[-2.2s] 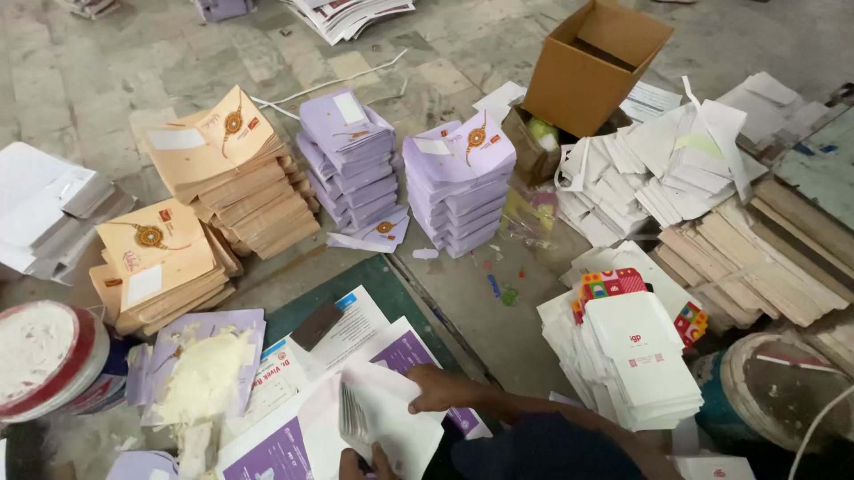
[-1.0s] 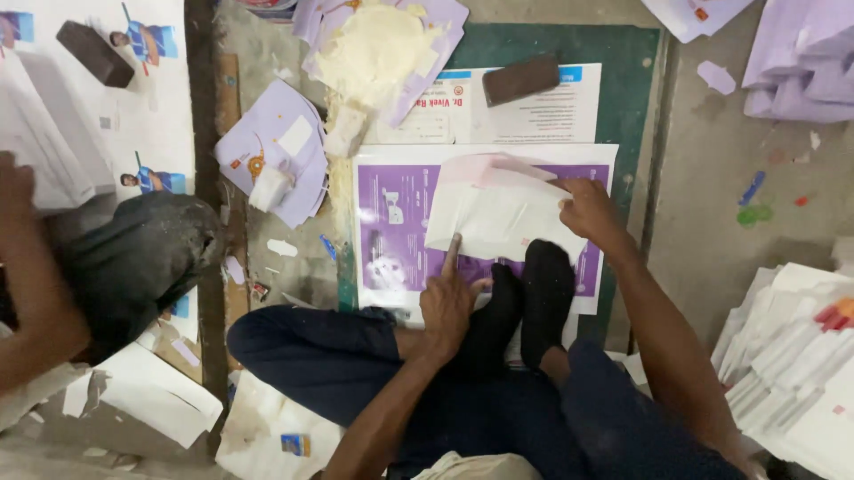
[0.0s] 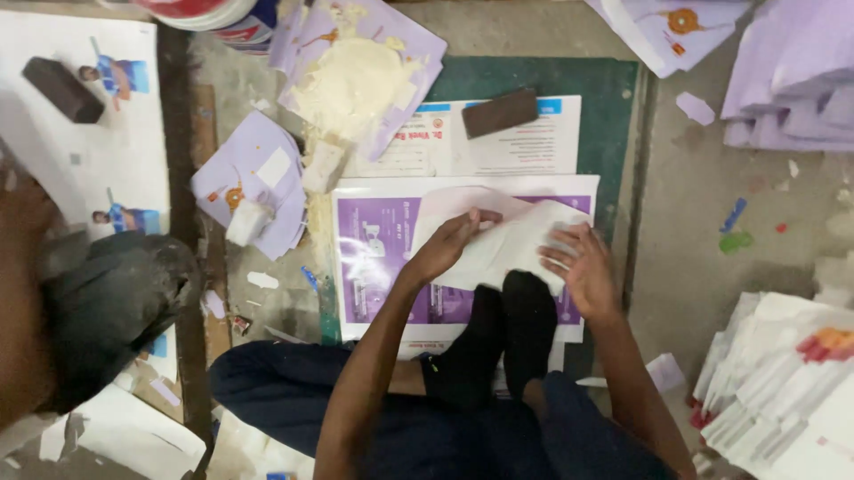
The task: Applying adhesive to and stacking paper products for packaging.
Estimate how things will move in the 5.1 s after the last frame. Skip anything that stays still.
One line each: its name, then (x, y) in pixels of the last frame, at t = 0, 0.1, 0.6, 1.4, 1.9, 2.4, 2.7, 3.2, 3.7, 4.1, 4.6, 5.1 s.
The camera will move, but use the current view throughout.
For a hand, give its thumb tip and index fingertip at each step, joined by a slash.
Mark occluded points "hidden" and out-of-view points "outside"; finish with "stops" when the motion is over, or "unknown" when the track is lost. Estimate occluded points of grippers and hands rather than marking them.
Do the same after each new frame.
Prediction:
bunch of white envelopes with red and orange flaps: (504, 240) (494, 232) (499, 221) (488, 232) (493, 239) (488, 228) (482, 246) (488, 243) stops
left hand: (477, 213)/(498, 221) (510, 263)/(517, 267) (473, 219)/(479, 216) (458, 253)/(454, 246) (464, 259)/(463, 256) (461, 260)/(452, 256) (472, 262)/(468, 251) (463, 269)/(456, 263) (470, 262)/(462, 249) (473, 269)/(465, 261) (466, 265)/(462, 255) (483, 270)/(474, 253)
right hand: (584, 231)/(570, 229) (569, 233)/(555, 233) (546, 245)/(553, 224) (542, 258)/(548, 237) (563, 296)/(564, 274) (552, 290)/(548, 279) (544, 274)/(547, 254) (550, 265)/(559, 244) (551, 262)/(558, 241) (552, 266)/(558, 247) (552, 264)/(563, 240) (554, 268)/(565, 243)

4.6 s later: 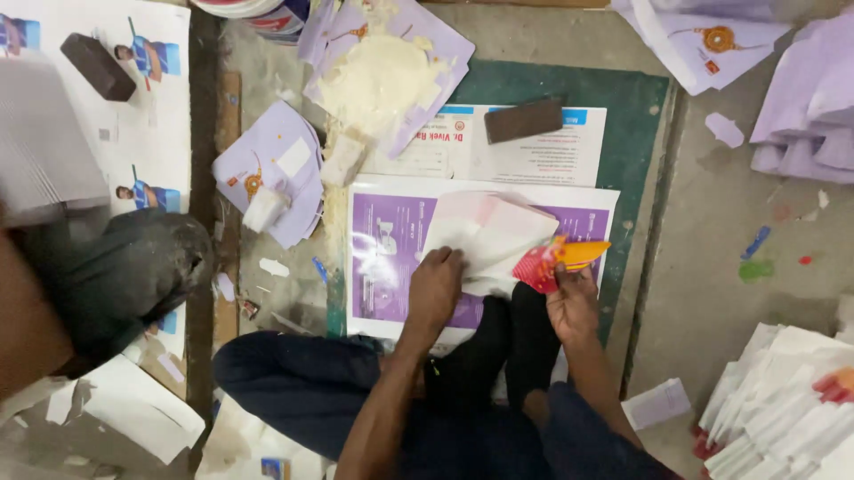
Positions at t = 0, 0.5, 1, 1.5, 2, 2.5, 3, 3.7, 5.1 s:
left hand: (469, 258)/(466, 248) (486, 265)/(478, 247) (482, 268)/(478, 254) (485, 266)/(478, 257) (481, 267)/(480, 253) (494, 257)/(489, 233) (485, 272)/(483, 261) (499, 272)/(491, 254) (494, 264)/(489, 249)

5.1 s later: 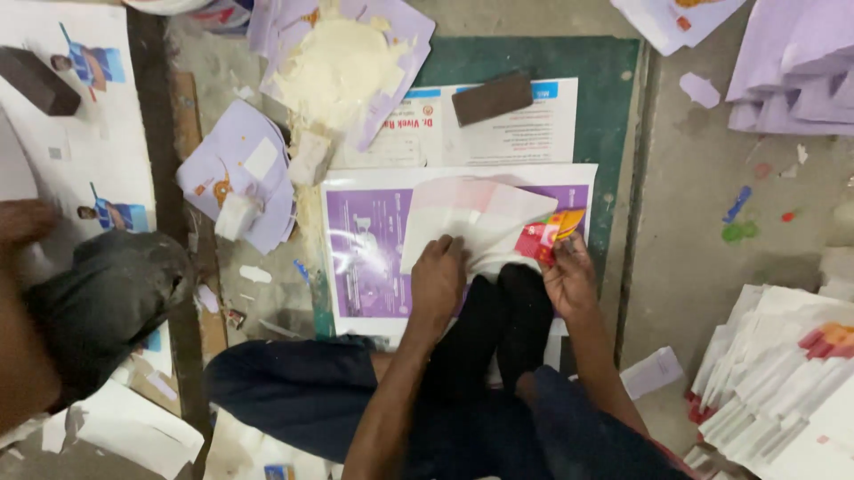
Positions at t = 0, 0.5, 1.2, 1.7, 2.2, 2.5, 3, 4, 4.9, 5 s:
bunch of white envelopes with red and orange flaps: (483, 224) (484, 223) (484, 218) (487, 230) (488, 224) (490, 225) (497, 228) (503, 221) (496, 221) (495, 222)
left hand: (474, 249)/(468, 234) (487, 252)/(476, 237) (487, 254)/(478, 235) (484, 261)/(479, 252) (482, 259)/(479, 247) (495, 260)/(492, 250) (511, 275)/(512, 263) (507, 233)/(506, 225) (494, 256)/(490, 237) (510, 259)/(501, 239)
right hand: (557, 243)/(562, 224) (557, 244)/(562, 229) (559, 243)/(562, 230) (562, 251)/(561, 237) (568, 241)/(566, 228) (572, 247)/(569, 231) (606, 234)/(587, 229) (575, 254)/(581, 226) (575, 243)/(577, 217) (575, 246)/(577, 221)

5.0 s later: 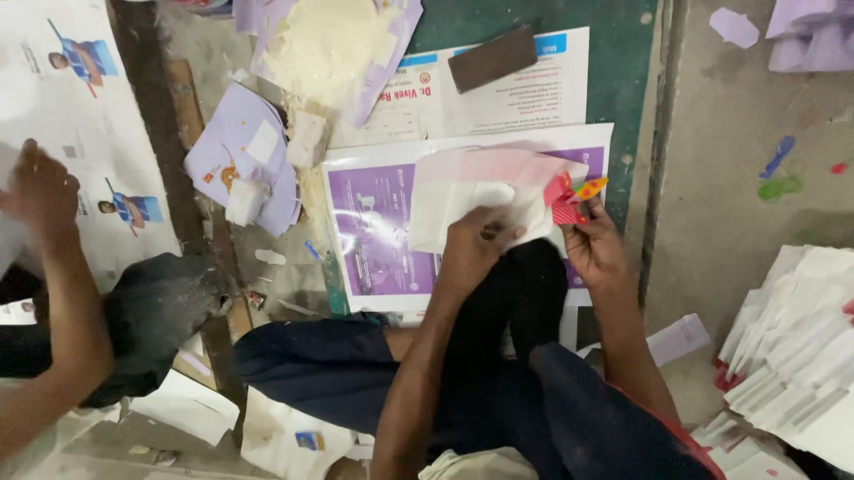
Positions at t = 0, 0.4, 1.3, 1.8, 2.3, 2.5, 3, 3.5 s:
bunch of white envelopes with red and orange flaps: (491, 195) (490, 189) (489, 186) (485, 195) (488, 199) (491, 192) (476, 208) (507, 230)
left hand: (505, 233)/(496, 213) (505, 226)/(496, 204) (494, 225)/(487, 206) (501, 226)/(493, 207) (485, 240)/(482, 220) (469, 234)/(455, 216) (425, 257)/(402, 232) (439, 258)/(433, 258)
right hand: (577, 215)/(580, 187) (575, 214)/(578, 182) (574, 214)/(580, 188) (581, 209)/(574, 189) (505, 202)/(522, 181) (496, 217)/(503, 194) (493, 257)/(506, 188) (455, 271)/(444, 236)

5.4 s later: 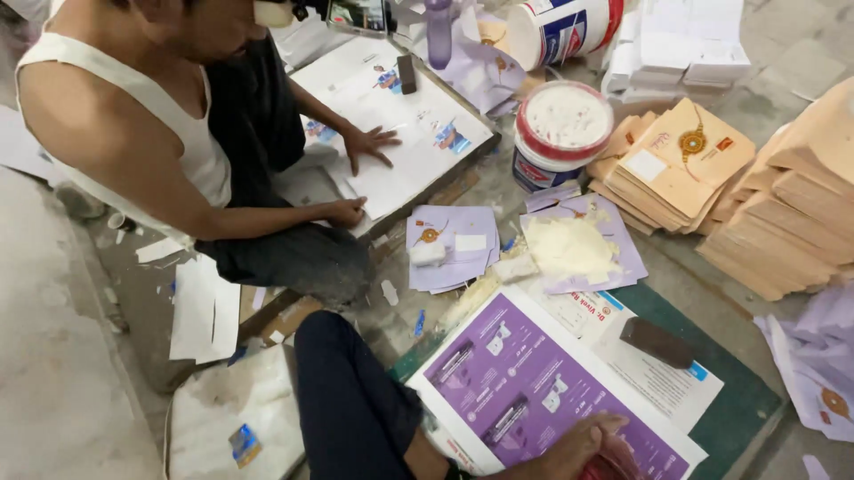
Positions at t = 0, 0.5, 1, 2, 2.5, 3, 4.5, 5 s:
bunch of white envelopes with red and orange flaps: (611, 460) outside outside outside outside outside (629, 471) (646, 461)

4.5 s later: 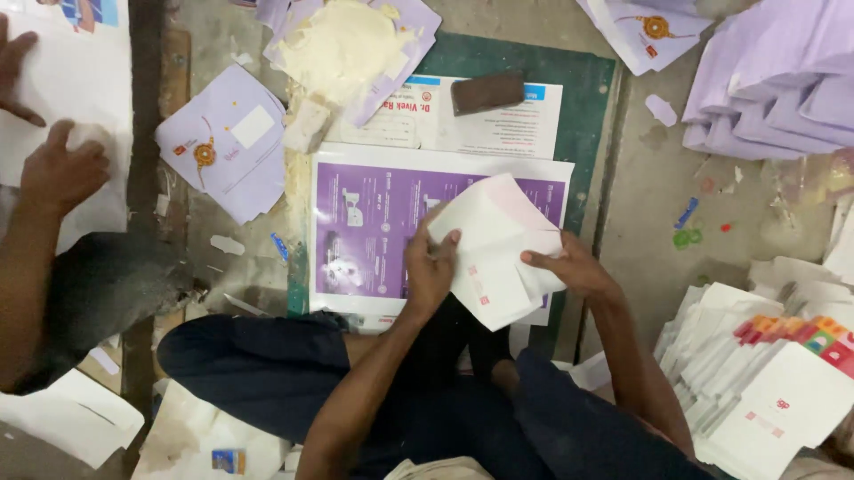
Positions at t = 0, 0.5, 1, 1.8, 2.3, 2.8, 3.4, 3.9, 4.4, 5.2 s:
bunch of white envelopes with red and orange flaps: (496, 249) (500, 235) (531, 257) (584, 270) (535, 216) (499, 255) (499, 244) (484, 238) (467, 231) hidden
left hand: (460, 239)/(441, 205) (439, 238)/(450, 198) (512, 261)/(524, 221) (571, 281)/(586, 255) (502, 226)/(489, 204) (480, 257)/(476, 238) (467, 249)/(468, 222) (456, 234)/(452, 218) (454, 230)/(446, 210) (484, 199)/(475, 178)
right hand: (523, 256)/(525, 240) (547, 278)/(542, 253) (536, 281)/(550, 262) (527, 284)/(535, 274) (573, 213)/(575, 192) (506, 275)/(524, 257) (495, 257)/(515, 248) (492, 243)/(491, 231) (457, 270)/(471, 205) (460, 274)/(469, 229)

